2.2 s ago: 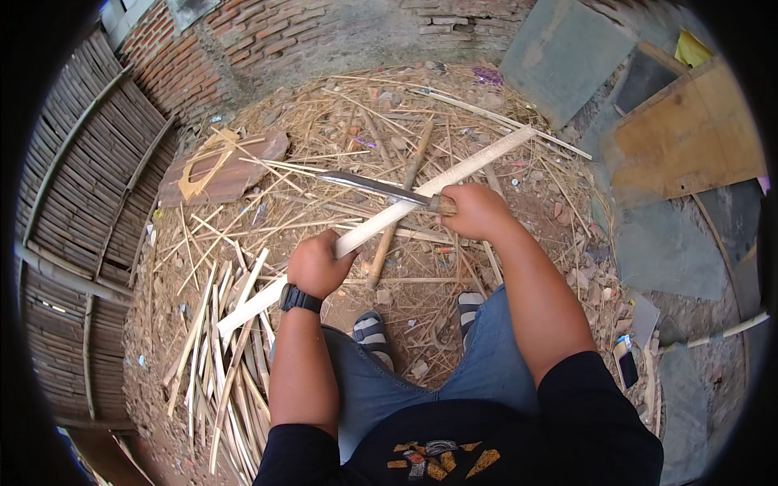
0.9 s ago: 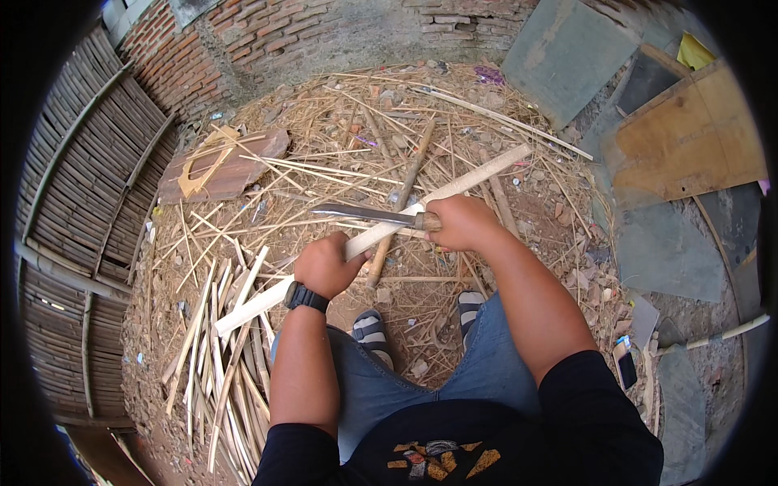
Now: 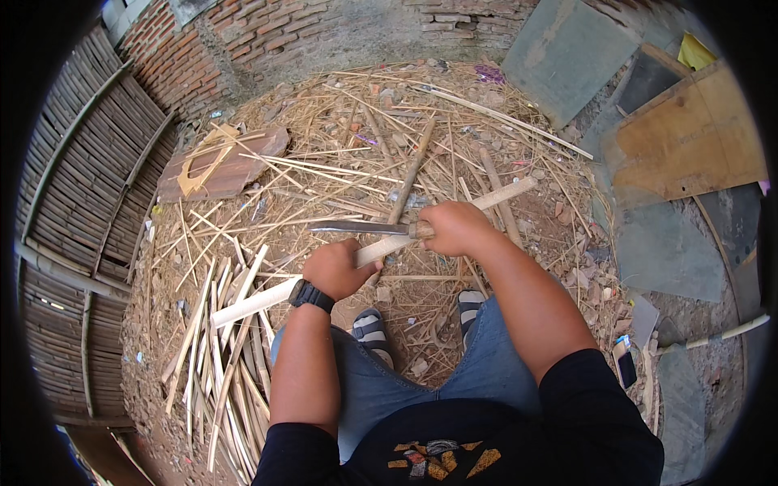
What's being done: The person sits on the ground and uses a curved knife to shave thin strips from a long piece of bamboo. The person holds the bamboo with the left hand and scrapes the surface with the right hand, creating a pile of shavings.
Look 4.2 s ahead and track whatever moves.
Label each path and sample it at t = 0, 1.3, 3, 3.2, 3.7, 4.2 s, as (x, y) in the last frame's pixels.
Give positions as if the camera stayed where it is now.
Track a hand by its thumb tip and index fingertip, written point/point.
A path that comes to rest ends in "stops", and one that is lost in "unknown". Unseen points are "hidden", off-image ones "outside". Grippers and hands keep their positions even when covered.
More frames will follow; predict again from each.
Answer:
long flat bamboo strip: (383, 248) (384, 205) (378, 198) (387, 193) (389, 196) (380, 200)
curved knife with wooden handle: (379, 228) (416, 148) (430, 135) (382, 200) (392, 201) (390, 190)
left hand: (381, 265)/(355, 258) (343, 248)/(332, 241) (339, 241)/(331, 234) (340, 241)/(330, 236) stops
right hand: (426, 248)/(427, 226) (456, 200)/(460, 177) (468, 185)/(476, 170) (448, 221)/(451, 204) stops

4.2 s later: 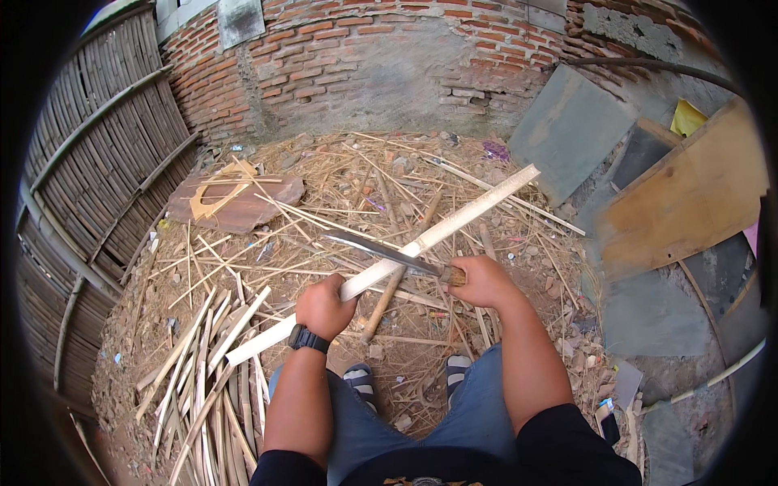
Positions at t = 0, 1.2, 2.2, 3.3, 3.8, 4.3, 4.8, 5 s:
long flat bamboo strip: (389, 264) (388, 264) (387, 269) (389, 287) (388, 288) (391, 281) (388, 274) (390, 280)
curved knife with wooden handle: (399, 256) (407, 250) (402, 257) (395, 273) (394, 272) (417, 251) (422, 237) (398, 269)
left hand: (353, 295)/(341, 291) (353, 294)/(339, 291) (356, 298)/(341, 294) (369, 307)/(351, 302) (370, 308)/(351, 302) (366, 305)/(349, 300) stops
right hand: (448, 289)/(452, 270) (451, 289)/(453, 265) (447, 293)/(449, 275) (442, 300)/(442, 284) (440, 301)/(442, 284) (458, 286)/(460, 267) (459, 282)/(463, 264) (453, 291)/(455, 272)

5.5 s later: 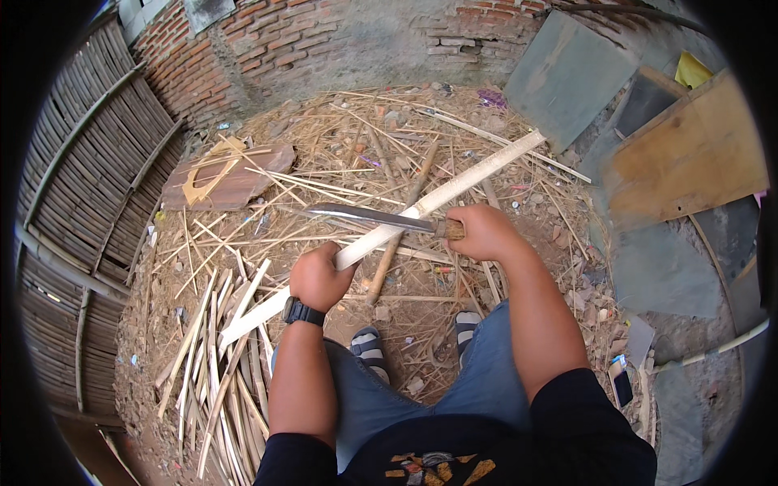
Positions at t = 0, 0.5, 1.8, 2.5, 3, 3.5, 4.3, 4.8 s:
long flat bamboo strip: (383, 233) (383, 233) (387, 244) (388, 245) (387, 254) (388, 241) (382, 227) (381, 232)
curved knife with wooden handle: (393, 219) (400, 209) (392, 227) (388, 231) (385, 244) (390, 227) (403, 199) (391, 219)
left hand: (354, 263)/(337, 260) (355, 264)/(339, 260) (364, 269)/(345, 264) (365, 269)/(343, 268) (372, 277)/(351, 271) (362, 271)/(342, 267) (353, 258)/(338, 255) (351, 260)/(339, 254)
right hand: (450, 244)/(452, 223) (454, 241)/(455, 221) (444, 253)/(447, 235) (442, 256)/(444, 240) (437, 265)/(438, 246) (442, 256)/(446, 237) (451, 237)/(458, 221) (450, 246)/(447, 228)

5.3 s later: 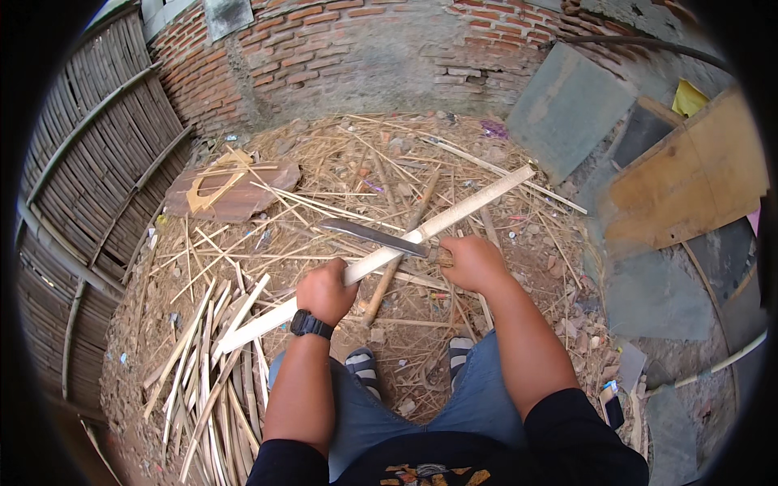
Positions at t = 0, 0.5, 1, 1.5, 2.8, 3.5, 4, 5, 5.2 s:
long flat bamboo strip: (383, 255) (381, 261) (385, 286) (389, 270) (376, 248) stops
curved knife with wooden handle: (393, 242) (393, 243) (385, 270) (391, 249) (391, 245) (418, 207) (415, 213) (405, 225) (404, 227)
left hand: (352, 280)/(343, 272) (356, 283)/(345, 274) (375, 299)/(358, 289) (370, 291)/(352, 283) (342, 277)/(332, 271) stops
right hand: (449, 269)/(446, 250) (446, 270)/(443, 252) (439, 286)/(433, 272) (443, 277)/(442, 258) (450, 268)/(452, 251) (460, 255)/(463, 235) (459, 256)/(462, 236) (453, 263)/(455, 241) (451, 265)/(454, 243)

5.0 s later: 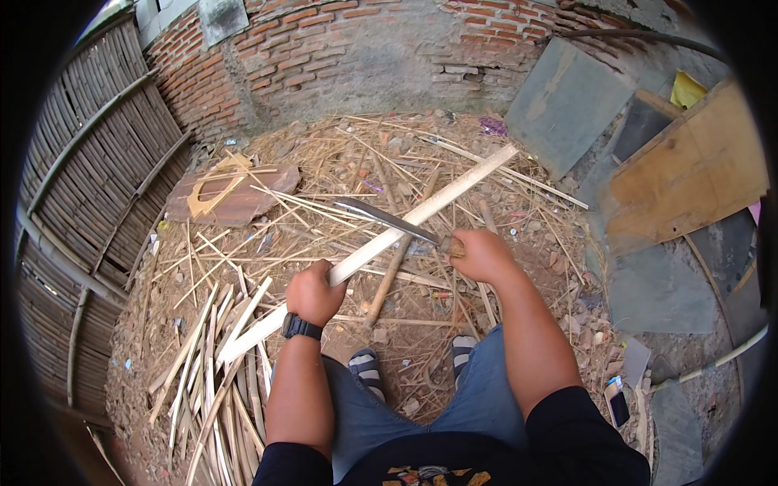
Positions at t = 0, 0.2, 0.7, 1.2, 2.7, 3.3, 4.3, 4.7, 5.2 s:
long flat bamboo strip: (376, 245) (375, 248) (380, 258) (381, 260) (382, 277) (383, 278) (384, 278) (380, 264) (384, 247)
curved knife with wooden handle: (404, 226) (403, 227) (398, 242) (394, 244) (384, 267) (384, 268) (385, 268) (393, 254) (389, 253)
left hand: (340, 281)/(330, 275) (341, 281)/(331, 276) (349, 286)/(338, 279) (354, 287)/(339, 281) (367, 296)/(348, 290) (370, 297)/(350, 291) (371, 297)/(352, 290) (362, 288)/(344, 283) (356, 281)/(339, 277)
right hand: (452, 263)/(454, 241) (451, 264)/(454, 243) (445, 271)/(447, 250) (443, 274)/(442, 252) (433, 289)/(430, 268) (431, 290)/(429, 270) (432, 290)/(432, 271) (447, 277)/(453, 260) (440, 274)/(452, 260)

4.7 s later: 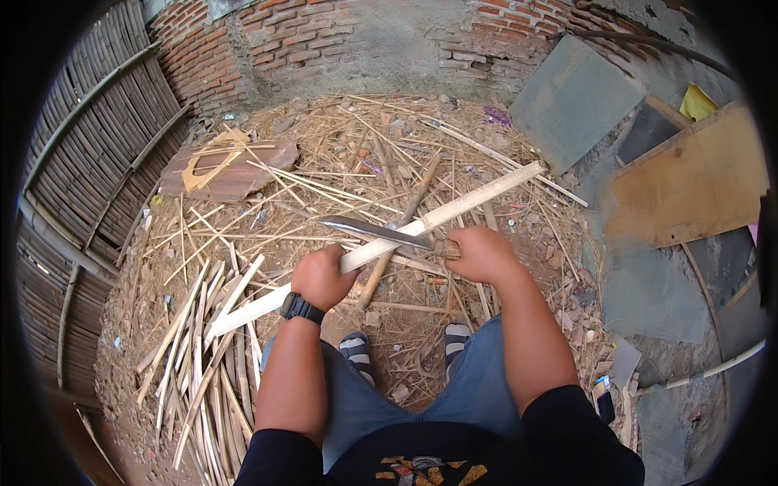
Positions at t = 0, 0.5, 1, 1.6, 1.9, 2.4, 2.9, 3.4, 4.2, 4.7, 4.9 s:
long flat bamboo strip: (381, 245) (386, 228) (382, 226) (384, 223) (380, 226) (380, 228) (383, 231) (382, 231) (382, 233) (384, 248) (385, 257)
curved knife with wooden handle: (395, 236) (390, 234) (400, 216) (403, 211) (395, 220) (397, 223) (395, 223) (394, 223) (393, 226) (387, 238) (387, 246)
right hand: (449, 263)/(456, 246) (442, 259)/(455, 246) (451, 248)/(460, 234) (446, 248)/(456, 234) (443, 253)/(452, 240) (443, 258)/(450, 239) (442, 258)/(447, 235) (441, 259)/(447, 238) (439, 258)/(448, 243) (432, 269)/(436, 249) (428, 273)/(431, 252)

